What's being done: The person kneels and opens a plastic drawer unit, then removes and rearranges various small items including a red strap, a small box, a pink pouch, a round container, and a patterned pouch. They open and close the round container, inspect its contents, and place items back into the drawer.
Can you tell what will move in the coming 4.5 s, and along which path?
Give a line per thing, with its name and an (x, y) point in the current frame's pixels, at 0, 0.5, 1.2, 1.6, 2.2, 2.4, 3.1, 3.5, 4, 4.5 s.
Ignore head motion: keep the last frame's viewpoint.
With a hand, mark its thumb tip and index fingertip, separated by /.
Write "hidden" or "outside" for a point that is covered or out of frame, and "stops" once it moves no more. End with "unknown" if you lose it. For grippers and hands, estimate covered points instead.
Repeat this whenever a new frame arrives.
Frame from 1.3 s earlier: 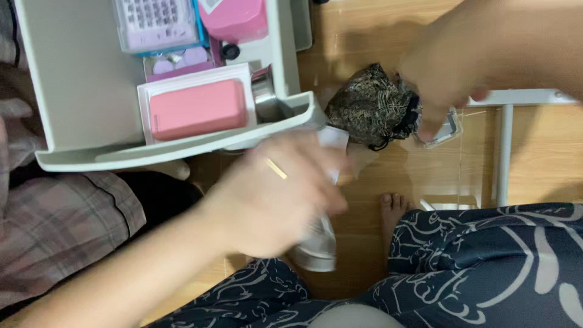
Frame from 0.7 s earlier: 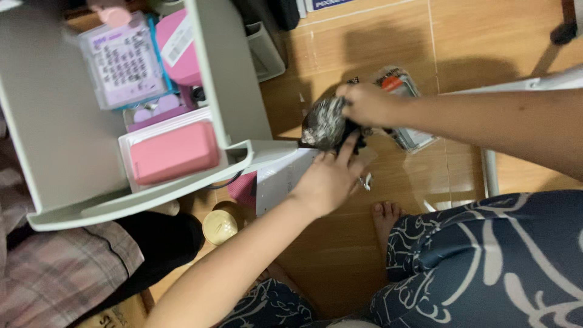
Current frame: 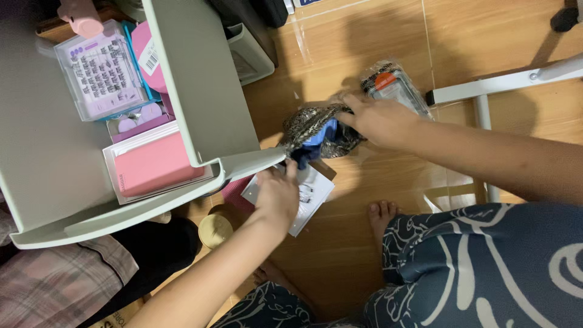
black and gold patterned drawstring pouch: (319, 133) (320, 121) (331, 120) (329, 117) (326, 112) (322, 108) (322, 108) (322, 108) (333, 129) (337, 118)
small blue pressed powder box: hidden hidden hidden hidden (359, 143) (347, 137) (342, 122) (346, 160) (293, 194) (284, 177)
left hand: (282, 199)/(287, 171) (340, 151)/(337, 149) (337, 146)/(332, 116) (338, 133)/(325, 105) (355, 157)/(349, 150) (339, 148)/(336, 139) (332, 128)/(318, 113) (348, 178)/(332, 165) (281, 187)/(279, 175) (324, 136)/(325, 130)
right hand: (362, 130)/(340, 118) (354, 146)/(320, 107) (360, 137)/(331, 101) (358, 133)/(329, 109) (361, 121)/(344, 94) (350, 106)/(343, 98) (366, 131)/(370, 102) (373, 130)/(367, 99) (368, 154)/(364, 139) (381, 124)/(355, 103)

